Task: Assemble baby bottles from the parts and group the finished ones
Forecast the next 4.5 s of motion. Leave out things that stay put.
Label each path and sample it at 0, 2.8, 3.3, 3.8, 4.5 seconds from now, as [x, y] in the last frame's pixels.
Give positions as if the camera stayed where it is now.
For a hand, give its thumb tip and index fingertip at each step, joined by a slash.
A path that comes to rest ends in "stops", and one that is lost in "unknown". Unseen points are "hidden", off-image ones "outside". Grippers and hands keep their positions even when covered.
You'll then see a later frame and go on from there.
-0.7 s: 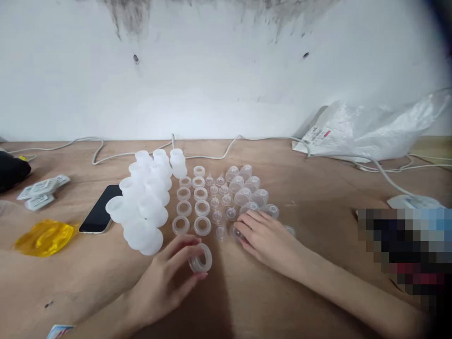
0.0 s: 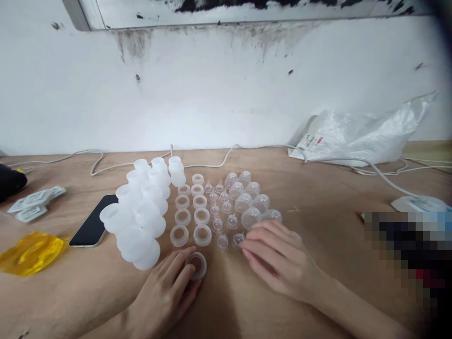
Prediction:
translucent screw collar ring: [196, 266] [182, 259] stops
right hand: [248, 252]/[243, 253] [308, 211]/[298, 208] [309, 212]/[299, 209] [310, 212]/[298, 209] [303, 214]/[295, 209]

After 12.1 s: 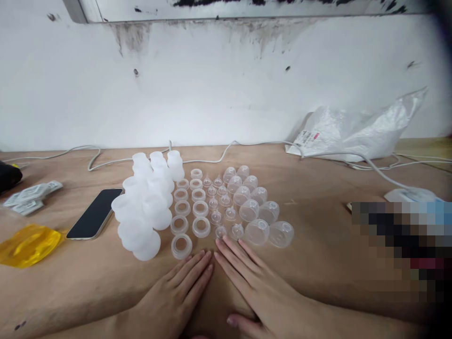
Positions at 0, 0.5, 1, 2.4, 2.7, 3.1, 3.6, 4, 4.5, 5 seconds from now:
translucent screw collar ring: [182, 247] [182, 247] [182, 246] [203, 229] [206, 230] [211, 235] [210, 236] [214, 233] [210, 238] [208, 231]
clear silicone nipple: [221, 233] [221, 233] [221, 233] [221, 235] [215, 237] [214, 244] [205, 235] [215, 233] [215, 238] [214, 234]
left hand: outside/[218, 267] outside/[218, 268] [184, 271]/[194, 248] [197, 228]/[202, 222] [197, 228]/[204, 222] [215, 242]/[217, 230] [210, 233]/[216, 223] [220, 256]/[211, 218] [218, 246]/[216, 230] [212, 237]/[210, 225]
right hand: [232, 320]/[215, 256] [233, 323]/[215, 258] [231, 247]/[227, 220] [216, 248]/[214, 231] [228, 239]/[213, 230] [222, 243]/[218, 238] [221, 240]/[211, 234] [225, 239]/[222, 242] [223, 243]/[222, 251] [223, 242]/[220, 251]

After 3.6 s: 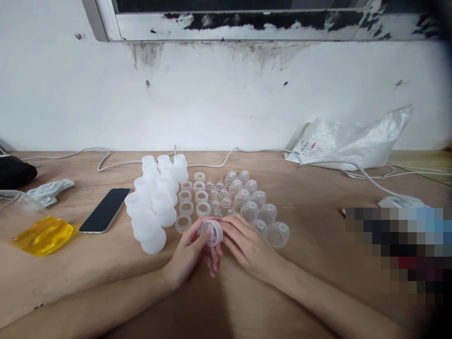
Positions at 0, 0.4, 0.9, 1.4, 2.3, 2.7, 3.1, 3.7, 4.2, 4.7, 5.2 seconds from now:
translucent screw collar ring: [213, 233] [217, 230] [213, 234] [211, 228] [209, 227] [213, 228] [217, 232] [223, 220] [230, 211] [228, 215] [223, 224]
clear silicone nipple: [208, 232] [217, 230] [218, 234] [217, 231] [217, 230] [221, 231] [226, 234] [233, 221] [239, 209] [237, 214] [233, 222]
frosted white bottle body: [149, 233] [149, 233] [149, 233] [149, 233] [149, 233] [149, 233] [149, 233] [151, 232] [198, 233] [198, 232] [195, 238]
left hand: [214, 228]/[218, 220] [222, 248]/[214, 216] [221, 239]/[219, 226] [216, 231]/[213, 222] [213, 229]/[215, 224] [217, 228]/[221, 232] [221, 235]/[226, 233] [159, 239]/[144, 231] [198, 246]/[203, 222] [198, 244]/[198, 225] [199, 240]/[202, 228]
right hand: [223, 235]/[214, 230] [228, 234]/[224, 237] [226, 237]/[224, 245] [225, 236]/[223, 245] [227, 236]/[222, 236] [226, 238]/[222, 232] [220, 244]/[214, 223] [224, 233]/[225, 213] [234, 219]/[231, 202] [235, 222]/[228, 206] [229, 237]/[222, 214]

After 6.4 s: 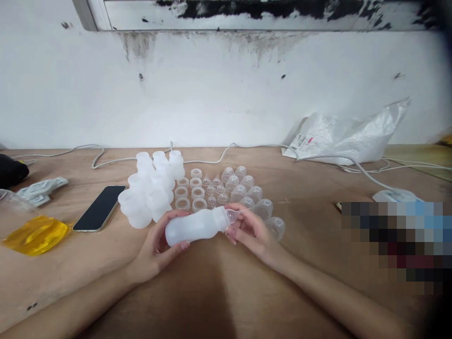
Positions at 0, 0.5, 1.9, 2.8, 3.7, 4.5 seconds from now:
translucent screw collar ring: [221, 218] [221, 217] [222, 222] [225, 225] [229, 224] [215, 208]
clear silicone nipple: [232, 217] [232, 215] [233, 219] [236, 222] [239, 223] [225, 204]
frosted white bottle body: [191, 228] [191, 227] [192, 231] [195, 234] [198, 236] [188, 222]
left hand: [188, 239]/[187, 215] [187, 241]/[186, 216] [186, 242]/[188, 219] [182, 234]/[190, 222] [193, 255]/[193, 223] [185, 229]/[182, 213]
right hand: [226, 226]/[222, 213] [232, 229]/[215, 214] [222, 234]/[221, 213] [223, 236]/[219, 215] [226, 233]/[224, 221] [277, 232]/[269, 220]

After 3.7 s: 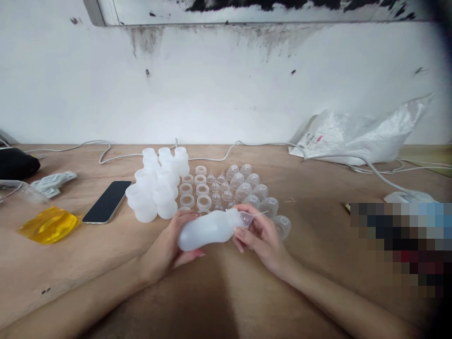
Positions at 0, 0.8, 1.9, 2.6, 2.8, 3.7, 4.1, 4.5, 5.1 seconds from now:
translucent screw collar ring: [234, 220] [221, 205] [224, 209] [226, 208] [227, 207] [229, 210] [229, 214] [230, 217] [234, 217]
clear silicone nipple: [245, 219] [231, 201] [235, 206] [238, 206] [238, 205] [240, 207] [241, 212] [242, 214] [247, 215]
frosted white bottle body: [204, 231] [193, 217] [196, 217] [197, 216] [198, 215] [199, 219] [199, 221] [200, 223] [202, 224]
clear dome bottle cap: [281, 227] [279, 227] [249, 198] [244, 207] [243, 205] [243, 207] [242, 212] [243, 214] [250, 215]
left hand: [198, 249]/[199, 218] [191, 224]/[188, 209] [187, 218]/[186, 208] [187, 216]/[189, 207] [187, 219]/[189, 208] [189, 225]/[189, 210] [189, 224]/[190, 212] [189, 227]/[190, 213] [192, 235]/[195, 213]
right hand: [232, 229]/[230, 217] [283, 230]/[275, 218] [257, 207]/[251, 189] [245, 215]/[240, 196] [245, 214]/[239, 194] [243, 215]/[235, 194] [243, 219]/[234, 201] [243, 221]/[234, 203] [250, 227]/[240, 201]

